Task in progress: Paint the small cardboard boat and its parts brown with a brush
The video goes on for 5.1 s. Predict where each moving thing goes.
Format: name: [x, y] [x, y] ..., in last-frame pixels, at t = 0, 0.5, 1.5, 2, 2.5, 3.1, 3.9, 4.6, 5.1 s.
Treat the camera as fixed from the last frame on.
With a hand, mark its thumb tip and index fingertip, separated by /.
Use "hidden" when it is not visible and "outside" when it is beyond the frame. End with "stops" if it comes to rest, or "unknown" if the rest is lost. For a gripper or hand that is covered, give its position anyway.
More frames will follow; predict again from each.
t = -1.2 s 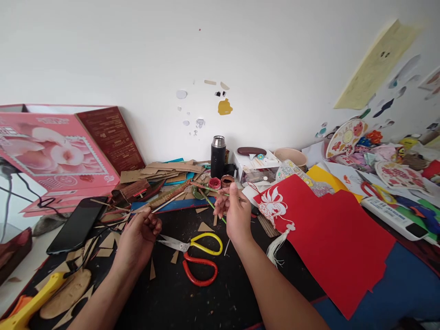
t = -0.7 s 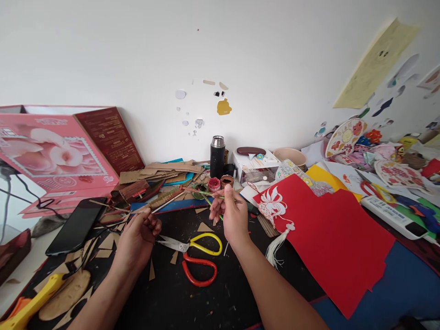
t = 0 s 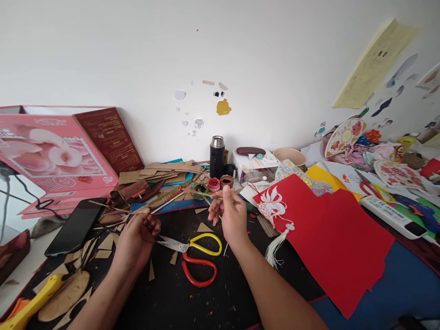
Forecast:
right hand: [226, 183]/[213, 198] [229, 183]/[215, 197] [235, 180]/[219, 195] [234, 180]/[220, 194] [233, 180]/[218, 195] [234, 181]/[218, 195] [239, 179]/[222, 193] stops

